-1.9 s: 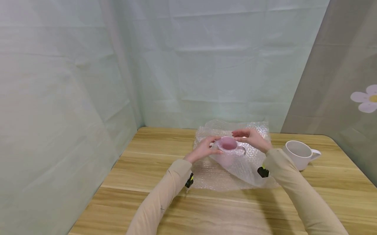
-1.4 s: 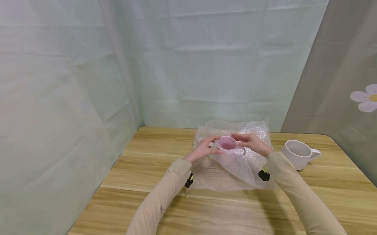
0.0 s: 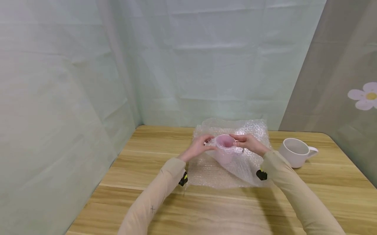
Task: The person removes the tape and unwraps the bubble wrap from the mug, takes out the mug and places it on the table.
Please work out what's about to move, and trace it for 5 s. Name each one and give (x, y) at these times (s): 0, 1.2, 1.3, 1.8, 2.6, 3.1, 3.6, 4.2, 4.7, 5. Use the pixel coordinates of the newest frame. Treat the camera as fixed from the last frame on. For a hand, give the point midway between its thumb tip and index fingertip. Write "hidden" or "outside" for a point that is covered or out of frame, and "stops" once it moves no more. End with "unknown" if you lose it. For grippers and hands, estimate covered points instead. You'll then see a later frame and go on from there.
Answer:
clear bubble wrap sheet: (237, 155) (235, 155) (234, 156) (232, 155) stops
left hand: (210, 143) (196, 150) (195, 150) (192, 157) (185, 173) (187, 172) (194, 166) (196, 168) stops

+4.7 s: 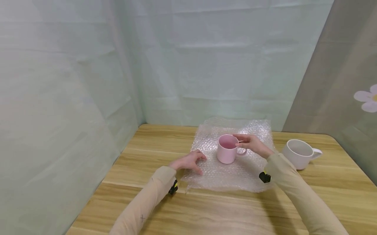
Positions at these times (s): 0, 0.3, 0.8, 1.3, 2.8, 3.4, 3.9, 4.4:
pink mug: (227, 149) (228, 149) (227, 149) (227, 149) (228, 152) (235, 151) (244, 148) (252, 149)
right hand: (229, 141) (230, 142) (233, 144) (234, 149) (235, 149) (241, 148) (252, 146) (261, 146)

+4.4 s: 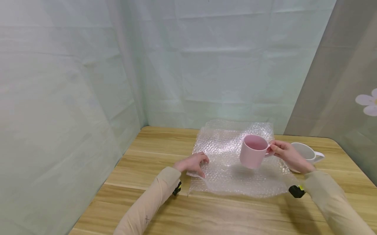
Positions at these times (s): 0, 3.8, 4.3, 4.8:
pink mug: (254, 151) hidden (317, 178) hidden

